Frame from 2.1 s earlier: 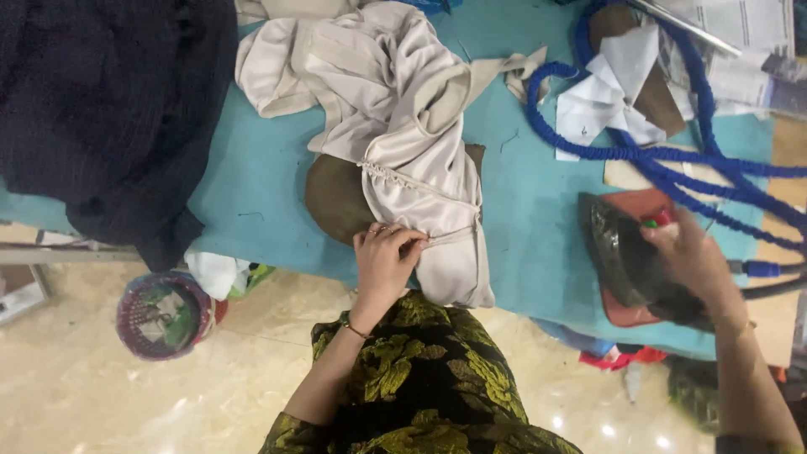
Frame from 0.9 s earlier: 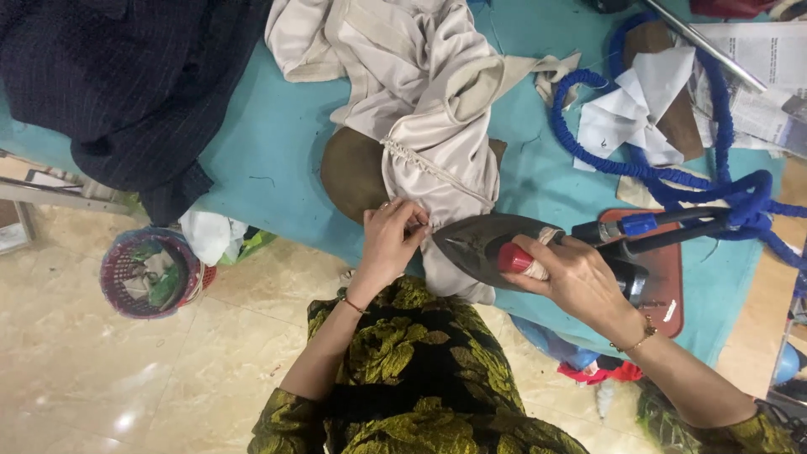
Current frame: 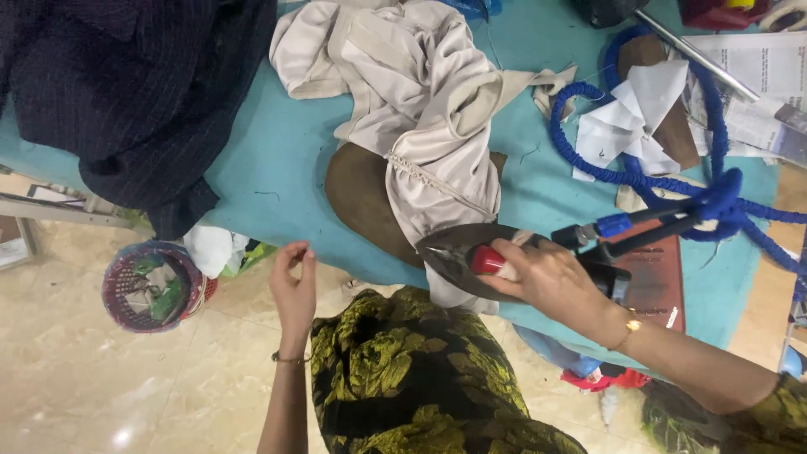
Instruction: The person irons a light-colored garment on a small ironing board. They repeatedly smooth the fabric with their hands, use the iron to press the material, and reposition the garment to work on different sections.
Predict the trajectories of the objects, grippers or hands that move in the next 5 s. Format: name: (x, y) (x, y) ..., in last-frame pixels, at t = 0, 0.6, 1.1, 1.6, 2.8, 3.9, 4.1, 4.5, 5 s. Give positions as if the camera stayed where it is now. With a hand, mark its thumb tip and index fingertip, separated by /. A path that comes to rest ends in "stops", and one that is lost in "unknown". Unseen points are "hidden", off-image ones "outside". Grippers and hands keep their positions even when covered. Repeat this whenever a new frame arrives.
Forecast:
steam iron with red handle: (502, 262) (523, 263) (615, 287) (662, 279) (667, 285) stops
light beige satin garment: (419, 129) (419, 129) (419, 129) (419, 129) (400, 139) (395, 147) (395, 148) (398, 144) (400, 143)
left hand: (309, 251)/(309, 244) (330, 253)/(332, 248) (374, 249)/(371, 241) (374, 167)/(397, 138) (454, 165)/(468, 124) (446, 272)/(442, 244) (451, 275)/(447, 246) (464, 271)/(450, 229) (462, 271)/(449, 231)
right hand: (486, 285)/(497, 255) (508, 280)/(522, 251) (598, 272)/(620, 248) (626, 262)/(657, 235) (514, 289)/(521, 274) (474, 234)/(487, 236) (500, 230)/(503, 232) (465, 212)/(482, 206) (597, 227)/(627, 210)

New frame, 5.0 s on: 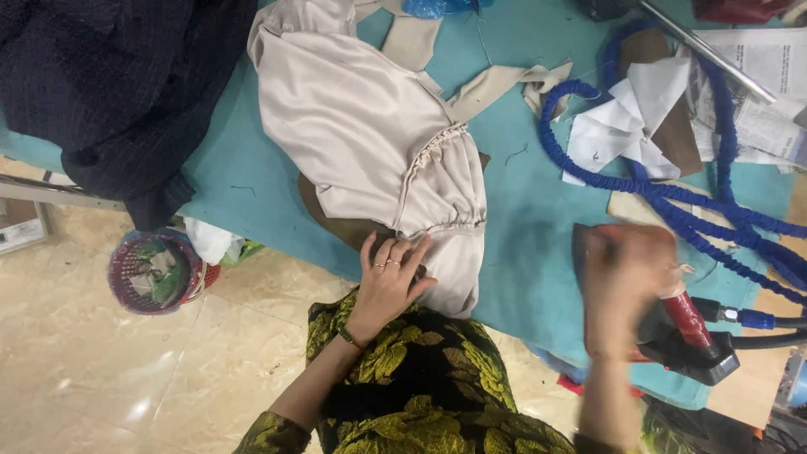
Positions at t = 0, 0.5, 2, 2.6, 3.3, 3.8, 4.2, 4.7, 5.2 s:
steam iron with red handle: (658, 306) (606, 292) (538, 264) (646, 299) (647, 309) stops
light beige satin garment: (378, 145) (374, 142) (381, 140) (361, 164) (366, 170) (360, 168) (383, 182) (397, 189) (334, 137)
left hand: (438, 279)/(426, 237) (397, 244)/(390, 223) (388, 224)/(383, 210) (376, 269)/(371, 266) (390, 133)/(384, 131) (392, 174)/(393, 170) (416, 366)/(414, 363) (370, 247)/(356, 218) (141, 86)/(111, 71)
right hand: (584, 238)/(615, 222) (596, 282)/(612, 265) (508, 265)/(528, 236) (646, 279)/(661, 274) (477, 253)/(481, 251) (477, 278)/(474, 269) (490, 210)/(484, 192) (430, 106)/(445, 104) (580, 124)/(564, 93)

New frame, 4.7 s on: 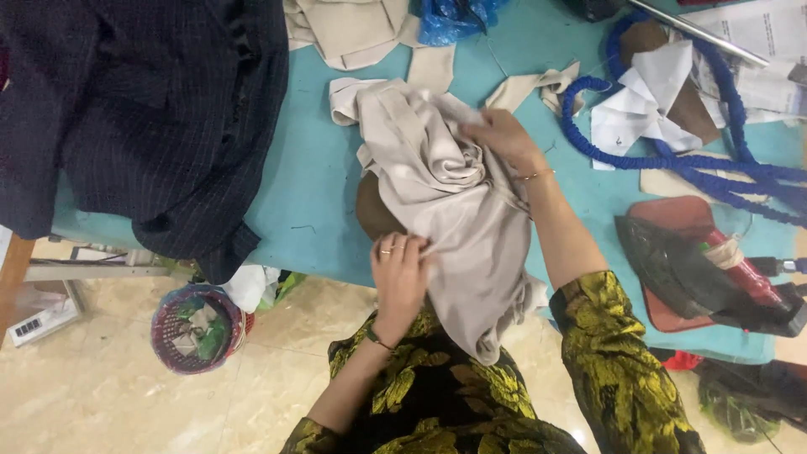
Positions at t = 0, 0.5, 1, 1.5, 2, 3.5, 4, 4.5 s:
light beige satin garment: (448, 202) (423, 160) (393, 193) (414, 192) (433, 208) (416, 196) (442, 156) (437, 160)
left hand: (436, 259)/(419, 234) (273, 141)/(245, 133) (385, 51)/(367, 35) (449, 213)/(434, 185) (394, 175)/(387, 160) (381, 172)/(375, 164) (489, 181)/(468, 160) (535, 323)/(529, 319)
right hand: (466, 122)/(475, 118) (637, 111)/(612, 88) (606, 323)/(602, 303) (556, 255)/(553, 248) (614, 286)/(620, 286) (456, 166)/(461, 153) (550, 154)/(548, 138) (477, 185)/(459, 163)

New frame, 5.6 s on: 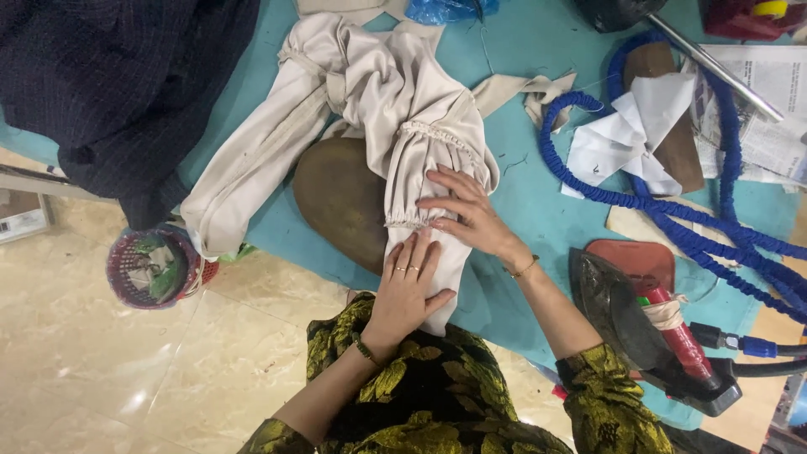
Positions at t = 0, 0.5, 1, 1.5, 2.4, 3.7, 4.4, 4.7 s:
steam iron with red handle: (649, 328) (649, 328) (640, 326) (548, 300) (514, 281) (491, 272) (457, 267) (498, 275)
left hand: (458, 290)/(437, 244) (464, 285)/(439, 228) (461, 289)/(437, 232) (457, 284)/(435, 228) (401, 224)/(403, 218) (196, 210)/(204, 201) (231, 249)/(230, 244) (235, 250)/(235, 246)
right hand: (429, 224)/(418, 205) (452, 223)/(453, 191) (639, 319)/(661, 287) (536, 308)/(550, 270) (508, 288)/(514, 250) (488, 278)/(487, 239) (450, 272)/(454, 233) (488, 274)/(503, 240)

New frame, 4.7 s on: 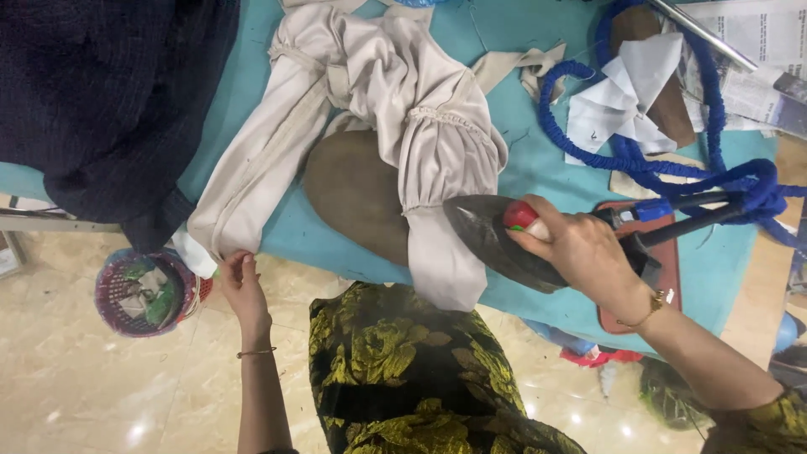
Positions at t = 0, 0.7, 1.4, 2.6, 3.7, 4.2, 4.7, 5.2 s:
steam iron with red handle: (530, 240) (577, 267) (493, 227) (652, 265) (673, 270) stops
light beige satin garment: (403, 124) (403, 124) (403, 124) (403, 124) (403, 119) (507, 84) (394, 141) (411, 155)
left hand: (247, 257)/(245, 253) (253, 257)/(252, 252) (264, 265)/(264, 260) (331, 211)/(325, 204) (472, 139)/(473, 135) outside (361, 154)/(338, 129) (402, 205)/(379, 183)
right hand: (516, 241)/(526, 206) (573, 267)/(589, 234) (476, 238)/(491, 208) (638, 247)/(661, 221) (496, 280)/(487, 278) (631, 258)/(660, 266) (468, 276)/(473, 266) (489, 281)/(500, 269)

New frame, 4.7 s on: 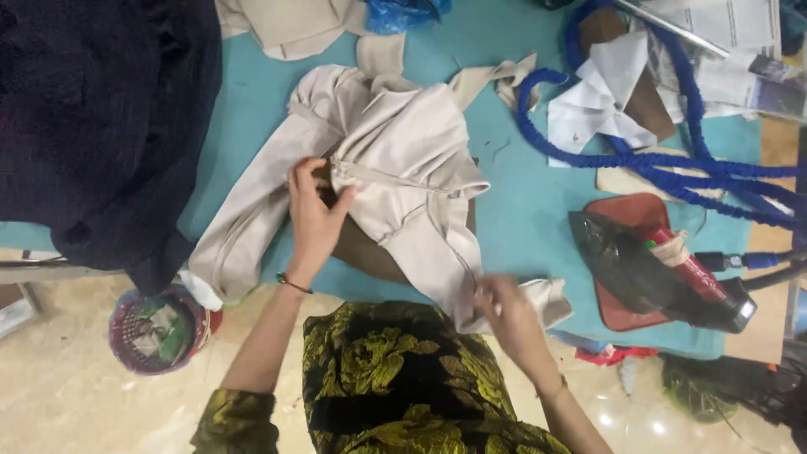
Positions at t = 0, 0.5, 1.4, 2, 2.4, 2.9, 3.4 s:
steam iron with red handle: (656, 271) (656, 271) (654, 265) (531, 279) (516, 274) (494, 282) (481, 278)
light beige satin garment: (385, 170) (403, 181) (402, 185) (398, 182) (392, 180) (394, 175) (395, 169)
left hand: (353, 188)/(329, 167) (398, 230)/(374, 212) (440, 293)/(429, 264) (436, 292)/(430, 262) (430, 293)/(427, 264) (390, 223)/(373, 205) (415, 223)/(387, 170)
right hand: (469, 295)/(473, 285) (491, 297)/(501, 284) (645, 252)/(678, 228) (539, 296)/(541, 265) (517, 284)/(519, 255) (489, 297)/(495, 265) (472, 302)/(484, 267)

